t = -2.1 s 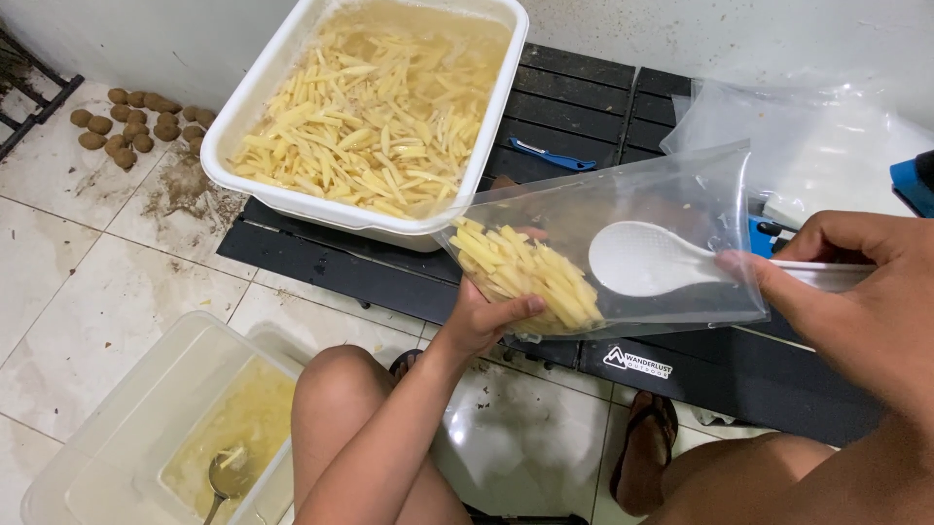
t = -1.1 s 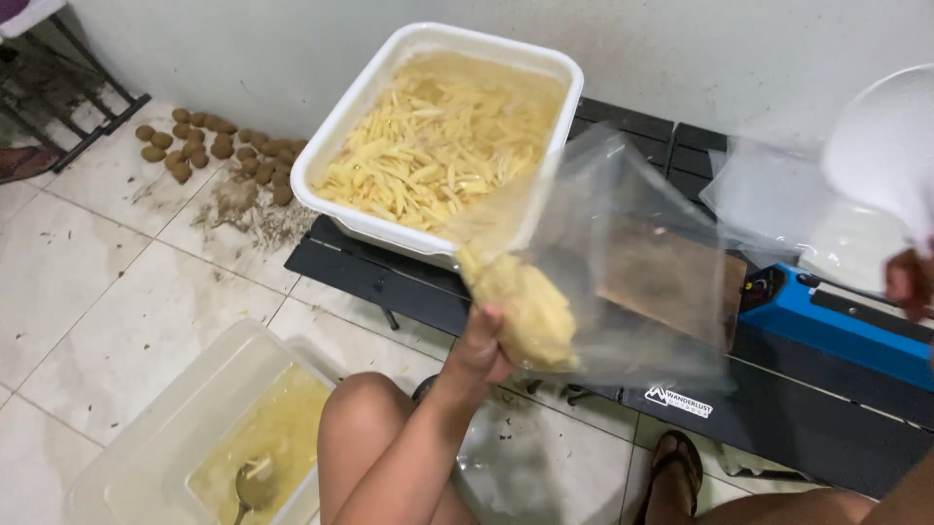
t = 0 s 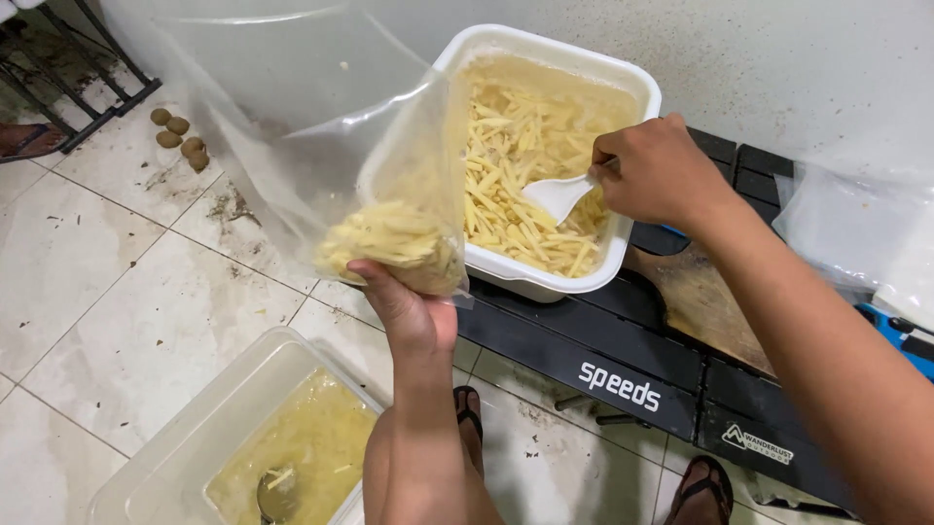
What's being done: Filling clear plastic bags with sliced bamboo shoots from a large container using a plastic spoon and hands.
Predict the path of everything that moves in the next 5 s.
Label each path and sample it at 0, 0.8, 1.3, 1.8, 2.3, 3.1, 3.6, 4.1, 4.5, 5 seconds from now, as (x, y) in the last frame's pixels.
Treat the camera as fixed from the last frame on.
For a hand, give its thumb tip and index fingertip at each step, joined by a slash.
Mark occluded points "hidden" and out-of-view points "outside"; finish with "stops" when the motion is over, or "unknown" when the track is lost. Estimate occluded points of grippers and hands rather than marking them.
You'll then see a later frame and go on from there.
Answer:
clear plastic bag with yellow strips: (350, 160) (364, 157) (353, 164) (357, 166) (366, 165) (372, 167) (377, 166) (382, 167) (373, 165) (381, 162)
white plastic spoon: (575, 190) (568, 200) (575, 187) (592, 202) (591, 203) (586, 188) (579, 197) (570, 186) (605, 180) (587, 210)
left hand: (353, 267)/(364, 220) (356, 256)/(370, 220) (340, 266)/(357, 217) (347, 263)/(367, 217) (354, 259)/(379, 217) (355, 258)/(386, 218) (359, 256)/(378, 218) (360, 254)/(372, 214) (357, 255)/(384, 218) (360, 256)/(388, 218)
right hand: (607, 167)/(607, 177) (595, 183)/(599, 197) (607, 176)/(605, 186) (627, 175)/(629, 177) (627, 180)/(625, 173) (630, 174)/(634, 165) (617, 191)/(627, 192) (612, 186)/(608, 195) (641, 174)/(639, 173) (619, 192)/(623, 189)

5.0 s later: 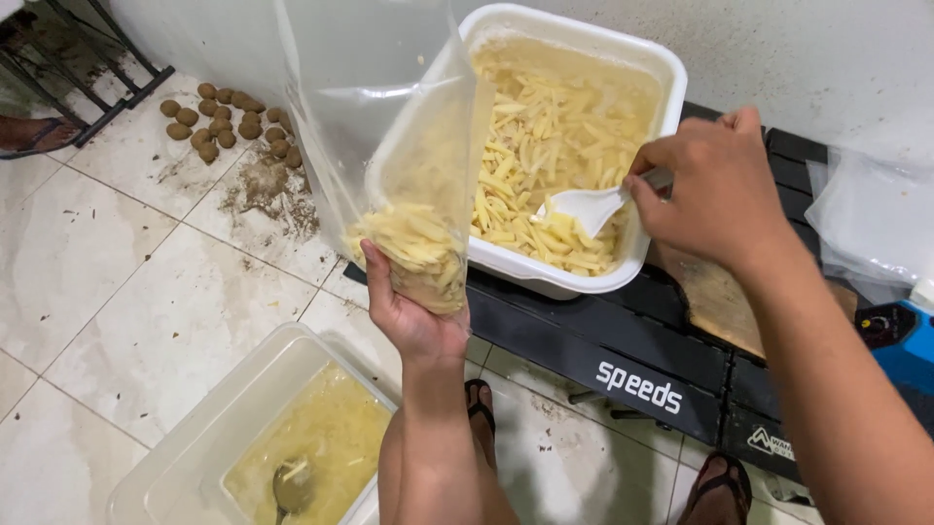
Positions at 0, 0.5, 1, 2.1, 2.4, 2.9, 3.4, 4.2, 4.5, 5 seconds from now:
clear plastic bag with yellow strips: (387, 153) (403, 162) (397, 162) (394, 161) (411, 169) (407, 170) (412, 167) (409, 166) (396, 166) (410, 163)
white plastic spoon: (606, 203) (603, 226) (601, 211) (619, 229) (610, 219) (631, 209) (619, 234) stops
left hand: (365, 253)/(395, 213) (387, 248)/(416, 219) (388, 248)/(390, 220) (387, 252)/(418, 214) (387, 246)/(418, 220) (387, 248)/(422, 215) (389, 245)/(420, 215) (392, 251)/(425, 217) (382, 253)/(419, 218) (384, 248)/(426, 223)
right hand: (641, 184)/(645, 181) (637, 209)/(635, 214) (640, 205)/(634, 212) (656, 217)/(658, 218) (653, 209)/(653, 209) (672, 196)/(672, 191) (662, 218)/(660, 224) (665, 224)/(660, 230) (657, 223)/(662, 225) (656, 217)/(658, 219)

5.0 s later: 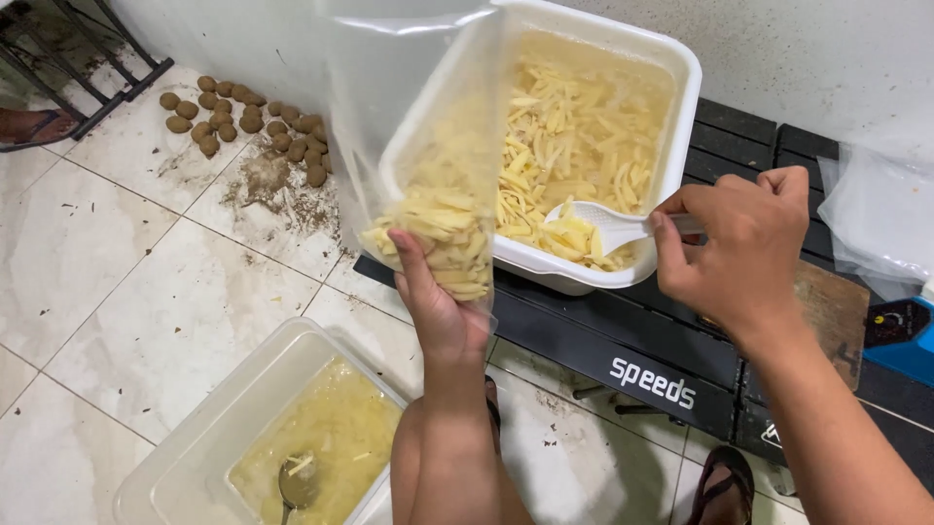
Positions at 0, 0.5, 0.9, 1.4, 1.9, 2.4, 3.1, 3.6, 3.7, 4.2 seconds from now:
clear plastic bag with yellow strips: (417, 157) (438, 161) (451, 159) (453, 163) (458, 162) (460, 161) (463, 160) (469, 158) (471, 157) (493, 160)
white plastic spoon: (628, 227) (624, 212) (623, 205) (600, 211) (598, 208) (645, 202) (644, 240) (642, 236) (638, 232) (671, 192)
left hand: (391, 244)/(433, 219) (388, 248)/(422, 206) (424, 244)/(440, 216) (416, 248)/(440, 210) (422, 245)/(414, 214) (422, 242)/(441, 215) (425, 240)/(441, 210) (432, 239)/(437, 202) (434, 238)/(437, 204) (456, 244)/(431, 197)
right hand: (668, 212)/(670, 214) (669, 210)/(667, 217) (662, 199)/(664, 201) (632, 195)/(632, 202) (637, 201)/(632, 208) (687, 188)/(683, 185) (694, 226)/(693, 235) (689, 228)/(694, 231) (684, 226)/(690, 226) (727, 189)/(725, 201)

